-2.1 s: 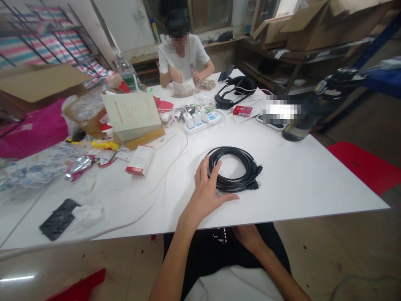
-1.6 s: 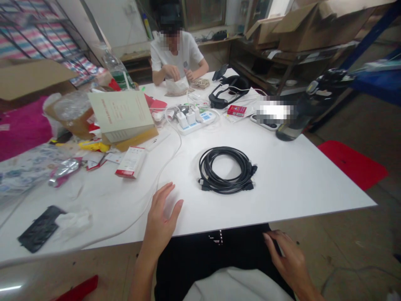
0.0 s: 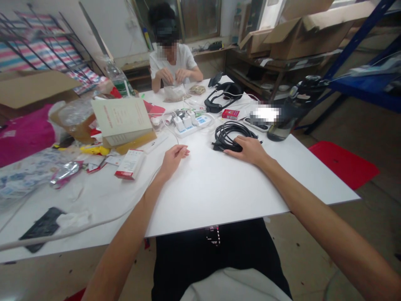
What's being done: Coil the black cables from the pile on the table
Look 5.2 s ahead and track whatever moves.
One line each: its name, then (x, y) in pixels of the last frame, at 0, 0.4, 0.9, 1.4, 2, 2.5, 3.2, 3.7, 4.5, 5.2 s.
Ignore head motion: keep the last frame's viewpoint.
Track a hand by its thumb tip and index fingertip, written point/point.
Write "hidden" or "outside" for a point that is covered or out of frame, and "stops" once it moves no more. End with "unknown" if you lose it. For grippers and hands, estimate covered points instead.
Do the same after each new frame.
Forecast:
black HDMI cable: hidden hidden hidden hidden (239, 132) (282, 60) (193, 59) (198, 107) (201, 134) (204, 133)
left hand: (186, 149)/(187, 148) (172, 145)/(177, 147) (169, 144)/(174, 147) (168, 144)/(173, 147) (169, 144)/(174, 147) (167, 144)/(173, 147) (179, 152)/(187, 148) (179, 154)/(187, 148) (196, 189)/(204, 171) (181, 160)/(185, 159)
right hand: (225, 151)/(237, 148) (226, 150)/(240, 147) (227, 152)/(240, 148) (227, 153)/(241, 148) (235, 145)/(242, 146) (322, 25)/(300, 63) (215, 22)/(220, 71) unknown

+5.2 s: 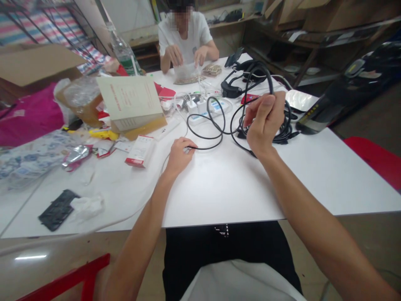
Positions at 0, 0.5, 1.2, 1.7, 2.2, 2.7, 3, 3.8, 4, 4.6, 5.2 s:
black HDMI cable: (227, 120) (216, 128) (208, 137) (202, 142) (204, 142) (204, 141) (205, 144) (200, 153) (198, 153) (206, 161) (207, 168)
left hand: (195, 149)/(199, 149) (194, 147)/(198, 145) (197, 144)/(193, 130) (194, 141)/(189, 123) (192, 135)/(193, 138) (194, 138)/(194, 136) (198, 138)/(199, 141) (196, 150)/(191, 137) (185, 147)/(185, 136) (198, 149)/(198, 142) (185, 132)/(185, 129)
right hand: (269, 97)/(255, 108) (247, 106)/(233, 114) (198, 156)/(204, 149) (198, 154)/(211, 155) (204, 136)/(218, 145) (210, 128)/(216, 143) (209, 130)/(215, 144) (198, 162)/(216, 165) (197, 165)/(216, 166) (203, 148)/(216, 155) unknown

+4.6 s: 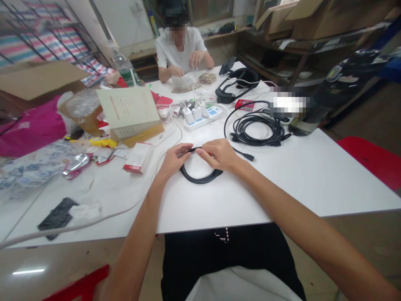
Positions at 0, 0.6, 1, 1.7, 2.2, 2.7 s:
left hand: (193, 153)/(193, 147) (179, 138)/(181, 135) (177, 137)/(181, 136) (178, 139)/(183, 139) stops

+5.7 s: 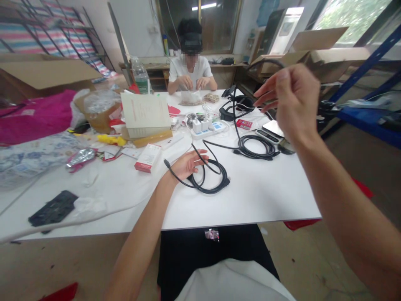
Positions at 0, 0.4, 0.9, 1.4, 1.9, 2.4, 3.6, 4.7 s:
black HDMI cable: (226, 145) (220, 149) (215, 153) (211, 156) (215, 157) (212, 159) (213, 160) (212, 163)
left hand: (199, 153)/(206, 152) (199, 151)/(205, 151) (200, 151)/(204, 151) (199, 152)/(203, 152) (205, 152)/(206, 155) (204, 154)/(206, 155) (201, 150)/(194, 156) (197, 162)/(201, 154)

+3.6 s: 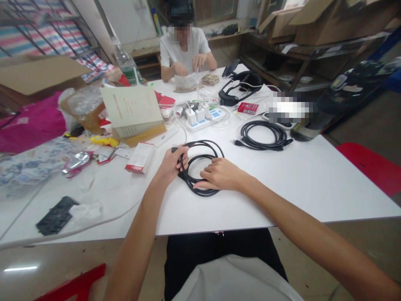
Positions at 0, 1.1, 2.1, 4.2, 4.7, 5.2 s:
black HDMI cable: (201, 164) (204, 165) (212, 185) stops
black HDMI cable: hidden hidden hidden (203, 102) (233, 119) (229, 126)
left hand: (192, 148)/(185, 155) (193, 159)/(196, 150) (173, 136)/(180, 135) (192, 151)/(199, 143) (207, 177)/(212, 164) (207, 185)/(213, 175)
right hand: (194, 191)/(210, 179) (199, 189)/(203, 181) (287, 106)/(269, 120) (217, 95)/(214, 94) unknown

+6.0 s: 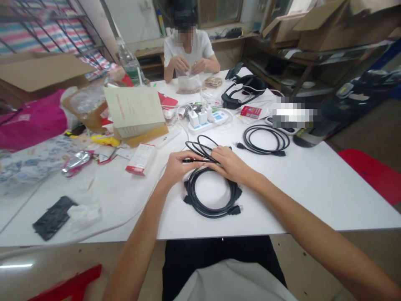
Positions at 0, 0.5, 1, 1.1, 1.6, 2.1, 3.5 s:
black HDMI cable: (212, 191) (212, 191) (212, 191) (212, 191) (212, 191) (212, 191) (214, 164)
black HDMI cable: (213, 190) (213, 190) (213, 190) (213, 190) (213, 190) (213, 190) (215, 162)
black HDMI cable: (204, 151) (207, 147) (220, 147) (222, 146) (216, 144) (217, 151) (215, 159)
left hand: (205, 163)/(203, 160) (193, 147)/(188, 149) (213, 146)/(212, 134) (216, 140)/(217, 139) (210, 139)/(209, 146) (212, 145)/(204, 154) (210, 167)/(208, 158)
right hand: (206, 166)/(213, 164) (214, 154)/(217, 157) (225, 148)/(226, 153) (227, 145)/(227, 147) (225, 140)/(224, 153) (233, 152)/(235, 165) (221, 181)/(227, 169)

